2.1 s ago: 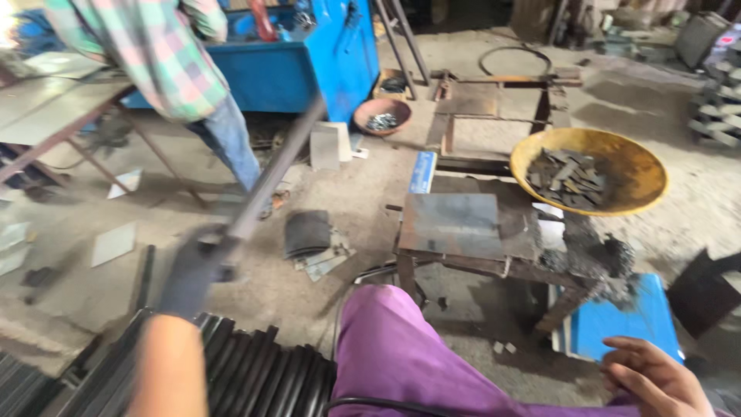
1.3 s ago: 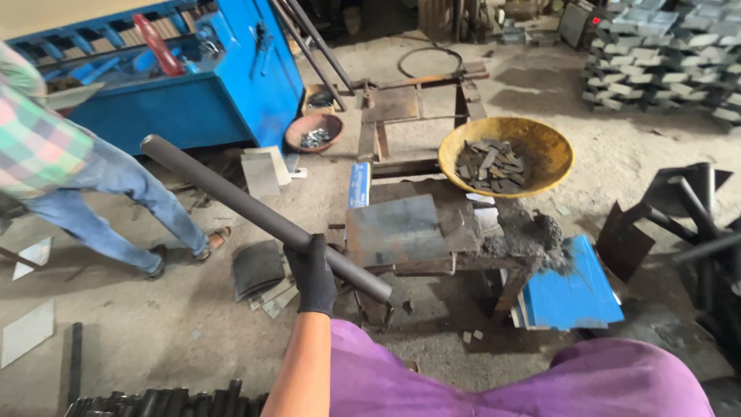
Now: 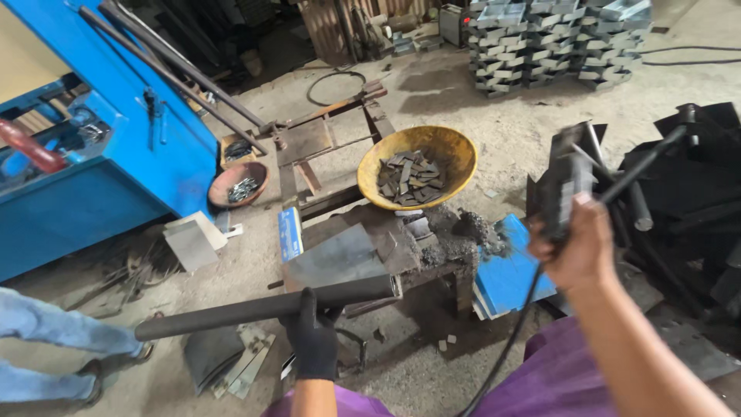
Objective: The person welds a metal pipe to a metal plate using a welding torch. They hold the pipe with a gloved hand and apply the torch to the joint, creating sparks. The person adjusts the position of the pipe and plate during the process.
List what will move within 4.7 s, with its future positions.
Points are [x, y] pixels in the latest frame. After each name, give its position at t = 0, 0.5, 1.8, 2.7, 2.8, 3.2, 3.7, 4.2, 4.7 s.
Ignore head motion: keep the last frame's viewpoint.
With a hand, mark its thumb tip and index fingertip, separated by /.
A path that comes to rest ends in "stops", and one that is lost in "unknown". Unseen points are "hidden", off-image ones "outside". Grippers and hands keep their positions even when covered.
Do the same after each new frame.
dark metal pipe: [271, 307] [303, 295] [265, 273] [286, 259] stops
welding electrode holder with cable: [564, 191] [466, 268] [466, 238] [432, 255] [432, 255] [436, 254] [437, 254] [433, 253] [430, 258]
left hand: [309, 294]/[296, 291] [331, 287]/[322, 280] [320, 258]/[278, 265] [344, 255]/[291, 259] stops
right hand: [584, 196]/[552, 198] [484, 270]/[454, 279] [460, 274]/[479, 234] [429, 288]/[444, 249] [429, 288]/[443, 248] [432, 286]/[447, 250] [434, 286]/[449, 250] [430, 286]/[445, 248] [424, 294]/[441, 253]

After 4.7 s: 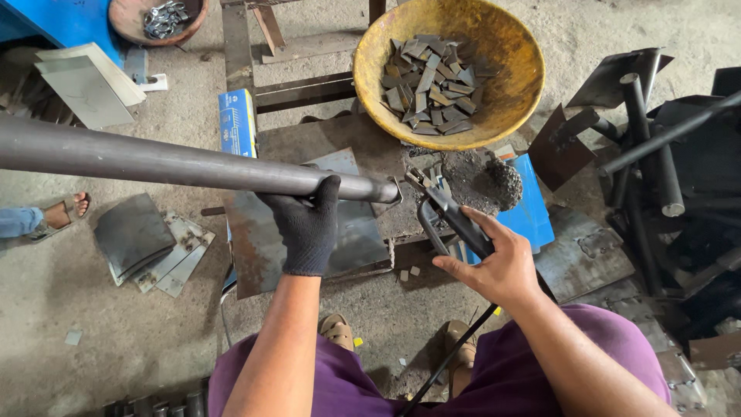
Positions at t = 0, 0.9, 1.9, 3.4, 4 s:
welding electrode holder with cable: [453, 214] [444, 223] [447, 224] [445, 229] [492, 196]
left hand: [334, 183]/[249, 175] [334, 179]/[266, 166] [336, 184]/[258, 174] [336, 182]/[270, 170] [321, 181]/[277, 164]
right hand: [436, 264]/[467, 209] [428, 272]/[455, 210] [429, 273]/[458, 213] [429, 279]/[447, 219] [521, 219]/[498, 196]

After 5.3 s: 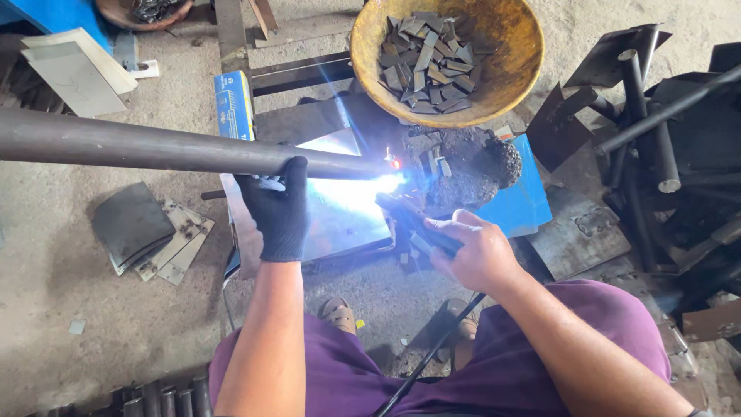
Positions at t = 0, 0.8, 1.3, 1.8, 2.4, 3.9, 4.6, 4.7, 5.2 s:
dark metal pipe: [241, 156] [238, 156] [236, 156] [229, 163] [383, 95] [262, 142] [267, 135] stops
square steel plate: [313, 204] [313, 204] [313, 204] [322, 206] [276, 140] [368, 115] stops
welding electrode holder with cable: [419, 225] [430, 224] [426, 223] [490, 174] [445, 205] [425, 224] [423, 229] stops
left hand: [302, 163]/[247, 146] [300, 161]/[247, 142] [297, 162]/[242, 143] [266, 135]/[237, 143] [401, 162]/[383, 140] [337, 149]/[323, 151] [340, 144]/[323, 144] [338, 142]/[322, 144] [342, 149]/[323, 145]
right hand: [434, 253]/[429, 220] [436, 237]/[429, 216] [456, 244]/[446, 220] [514, 180]/[482, 180] [448, 241]/[459, 195] [417, 254]/[439, 207] [414, 261]/[436, 211] stops

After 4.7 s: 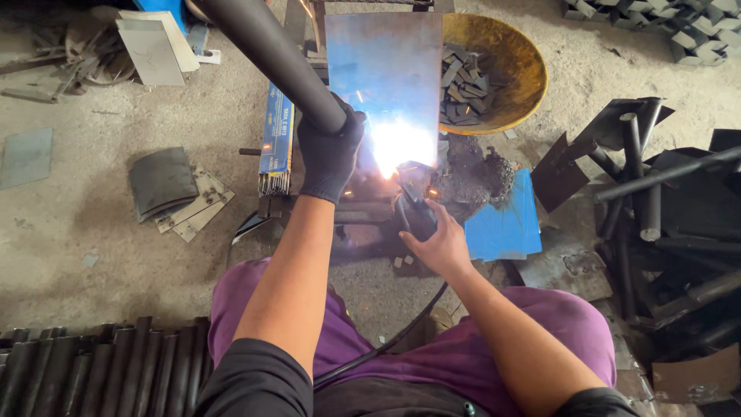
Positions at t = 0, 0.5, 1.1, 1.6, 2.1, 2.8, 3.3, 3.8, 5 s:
dark metal pipe: [306, 93] [307, 93] [269, 110] [205, 170] [352, 126] [376, 146] [413, 205] [394, 267] [374, 274]
square steel plate: [384, 87] [383, 87] [392, 91] [403, 110] [472, 153] [482, 159] [447, 280] [383, 257] [370, 251]
welding electrode holder with cable: [416, 210] [414, 212] [538, 179] [603, 232] [580, 243] [593, 261] [615, 274] [604, 269] [558, 245]
left hand: [359, 111]/[346, 110] [361, 117]/[347, 110] [343, 135]/[324, 120] [238, 141]/[217, 136] [397, 138]/[383, 137] [404, 136]/[383, 131] [416, 214]/[396, 197] [393, 279]/[403, 282] [376, 287]/[381, 288]
right hand: [402, 236]/[429, 199] [402, 237]/[431, 199] [557, 216]/[525, 191] [640, 247]/[580, 229] [609, 238]/[559, 239] [624, 257]/[573, 255] [662, 275]/[594, 267] [645, 269]/[580, 267] [551, 273]/[545, 239]

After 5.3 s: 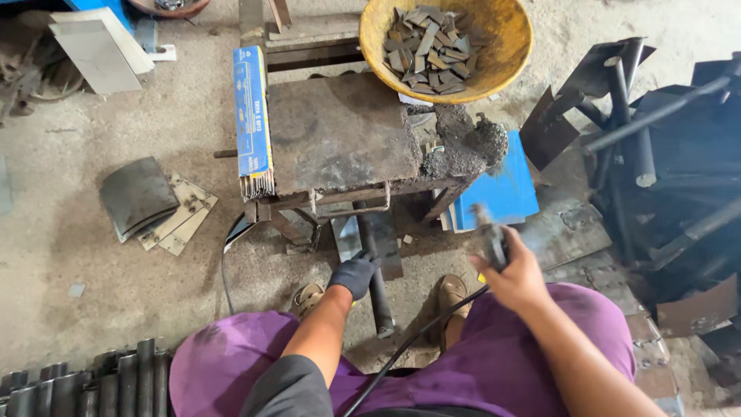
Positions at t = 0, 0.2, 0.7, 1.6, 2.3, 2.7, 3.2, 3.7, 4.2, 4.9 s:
welding electrode holder with cable: [491, 237] [486, 222] [503, 210] [491, 210] [473, 216] [466, 216] [460, 219] [463, 234] [490, 265] [483, 269]
thin welding rod: hidden hidden hidden hidden hidden [245, 187] [238, 252] [247, 355] [383, 336] [395, 346]
left hand: [369, 271]/[377, 263] [353, 271]/[359, 249] [237, 220]/[241, 222] [238, 184]/[237, 189] [253, 203]/[232, 202] [246, 211]/[241, 211] [242, 318]/[233, 320] [213, 298]/[219, 285] [433, 270]/[426, 261] [441, 277]/[439, 269]
right hand: [474, 261]/[491, 232] [482, 241]/[503, 220] [487, 233]/[501, 218] [478, 232]/[496, 212] [460, 236]/[478, 210] [455, 236]/[469, 210] [447, 239]/[461, 215] [448, 245]/[457, 220] [467, 266]/[482, 238] [467, 275]/[478, 248]

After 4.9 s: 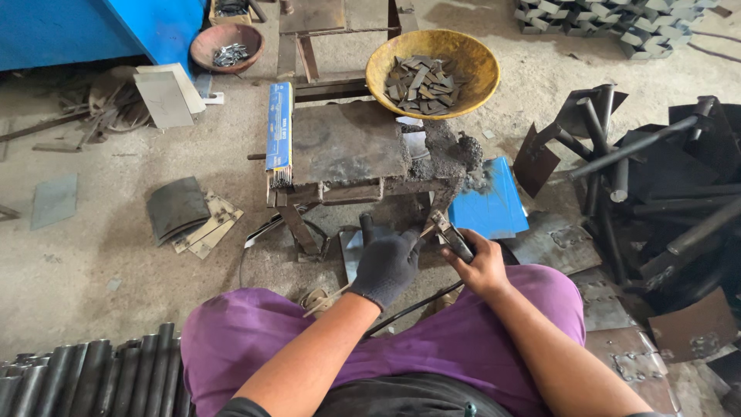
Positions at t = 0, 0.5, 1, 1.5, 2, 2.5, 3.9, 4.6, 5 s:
dark metal pipe: [370, 237] [370, 237] [370, 237] [370, 237] [371, 273] [373, 268] [380, 257] [378, 263] [377, 249]
square steel plate: [359, 257] [359, 257] [359, 257] [359, 257] [359, 257] [359, 257] [368, 243] [371, 249] [369, 243]
welding electrode holder with cable: [450, 236] [473, 224] [461, 267] [582, 305] [586, 339] stops
thin welding rod: [370, 272] [386, 235] [381, 210] [585, 208] [507, 227] stops
left hand: [418, 244]/[417, 240] [385, 244]/[387, 234] [338, 210]/[335, 202] [355, 243]/[346, 224] [397, 311]/[391, 326] [381, 335]/[382, 324] [398, 271]/[398, 280] [392, 285]/[393, 292] [385, 265]/[365, 242]
right hand: [443, 252]/[454, 233] [461, 238]/[469, 228] [457, 273]/[453, 268] [600, 289]/[574, 294] [585, 317]/[590, 321] [479, 208]/[476, 207] [429, 248]/[432, 241] stops

